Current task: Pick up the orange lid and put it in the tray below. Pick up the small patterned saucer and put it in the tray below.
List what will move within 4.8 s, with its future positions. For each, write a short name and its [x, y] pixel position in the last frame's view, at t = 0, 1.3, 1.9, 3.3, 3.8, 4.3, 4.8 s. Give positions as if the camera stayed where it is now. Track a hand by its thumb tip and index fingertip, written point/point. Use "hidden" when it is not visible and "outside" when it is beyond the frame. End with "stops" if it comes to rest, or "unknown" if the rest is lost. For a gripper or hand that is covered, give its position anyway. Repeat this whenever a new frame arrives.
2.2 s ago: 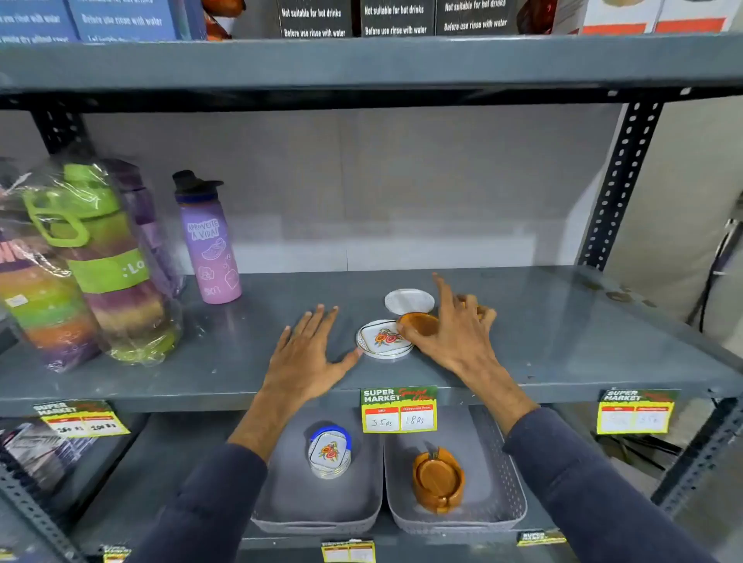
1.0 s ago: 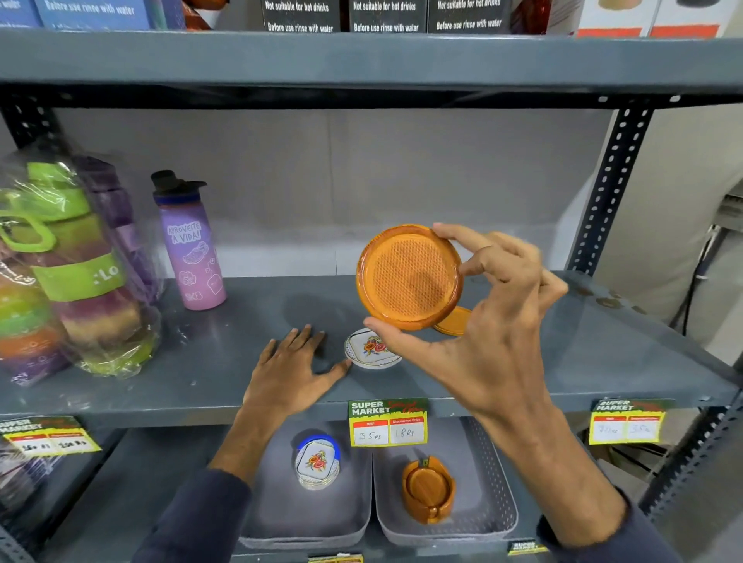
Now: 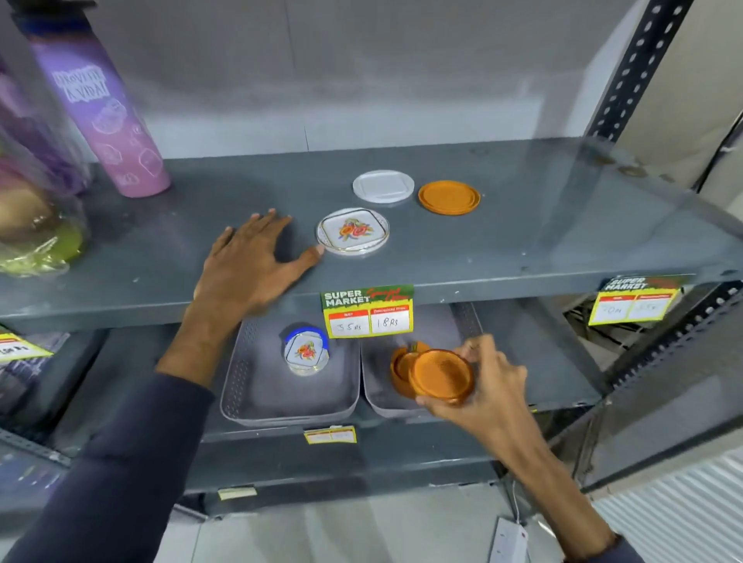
orange round lid: [441, 376] [412, 365] stops
white floral patterned saucer: [353, 231] [353, 231] [353, 231] [335, 218] [318, 392] [294, 366] [303, 352]
left hand: [320, 250]/[287, 216] [314, 245]/[287, 218] [312, 246]/[289, 218] [292, 254]/[279, 214] [303, 240]/[287, 216] stops
right hand: [420, 410]/[460, 363] [402, 378]/[413, 353] [406, 258]/[420, 240] [302, 318]/[406, 190] [308, 431]/[327, 377] [282, 379]/[303, 353] [294, 370]/[309, 347]

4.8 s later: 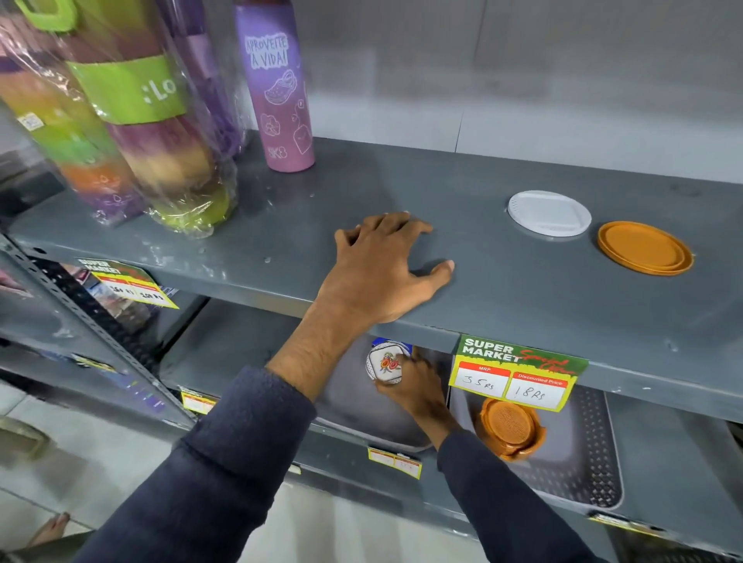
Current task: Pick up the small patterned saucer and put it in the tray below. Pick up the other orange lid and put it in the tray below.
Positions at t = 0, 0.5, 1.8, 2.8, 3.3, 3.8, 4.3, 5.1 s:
orange round lid: [644, 247] [644, 247] [667, 221] outside outside [540, 421] [518, 421] [511, 423]
right hand: [376, 380]/[395, 359] [376, 388]/[398, 352] [601, 244]/[723, 162] outside [660, 532]/outside [509, 439]/[553, 403] [492, 437]/[538, 405] [538, 424]/[581, 397]

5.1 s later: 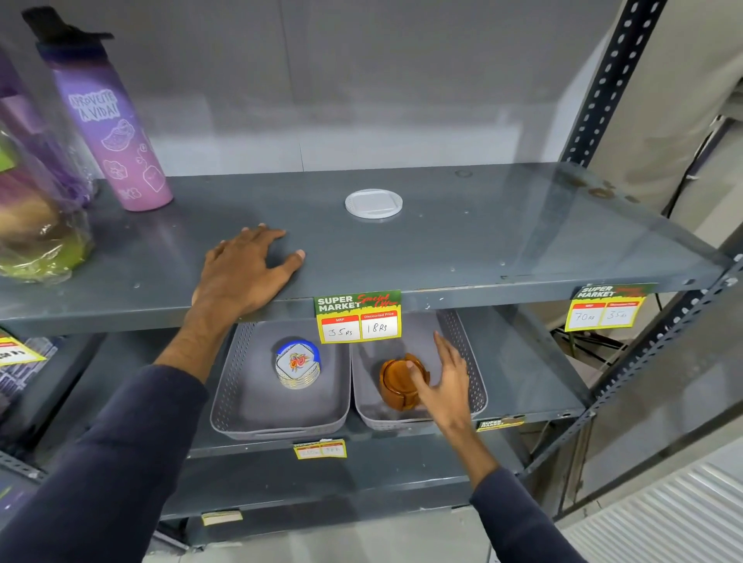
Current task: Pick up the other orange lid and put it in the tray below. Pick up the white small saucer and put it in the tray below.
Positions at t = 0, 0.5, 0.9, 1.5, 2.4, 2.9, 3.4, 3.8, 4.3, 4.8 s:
white floral patterned saucer: [374, 203] [374, 203] [370, 202] [341, 127] [368, 195] [301, 405] [293, 380] [292, 376] [291, 369] [286, 370]
right hand: [410, 363]/[434, 334] [404, 201]/[441, 154] [351, 214]/[395, 165] [329, 196]/[388, 86] [418, 188]/[321, 194] [333, 382]/[297, 395] [308, 386]/[301, 382] [305, 379]/[303, 373] [312, 363]/[310, 365] [272, 398]/[291, 348]

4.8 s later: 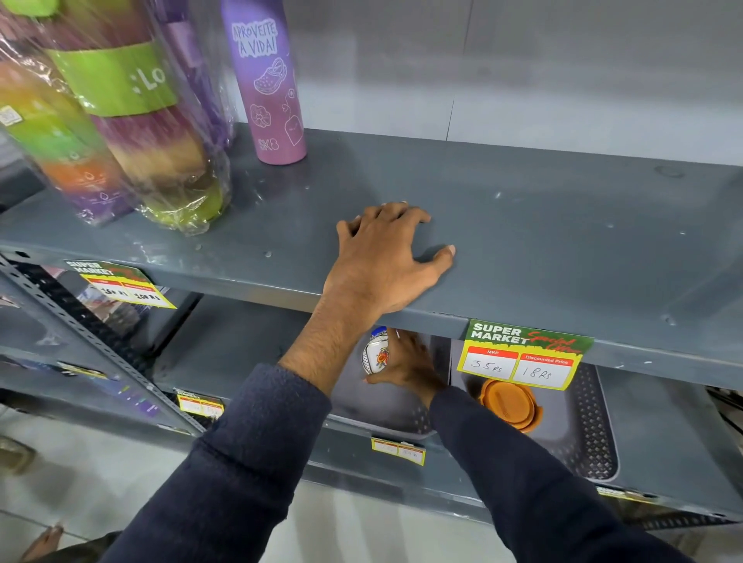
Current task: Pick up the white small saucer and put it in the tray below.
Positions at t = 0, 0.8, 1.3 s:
right hand: [362, 383]/[387, 333] [371, 382]/[387, 336] [380, 402]/[391, 333]

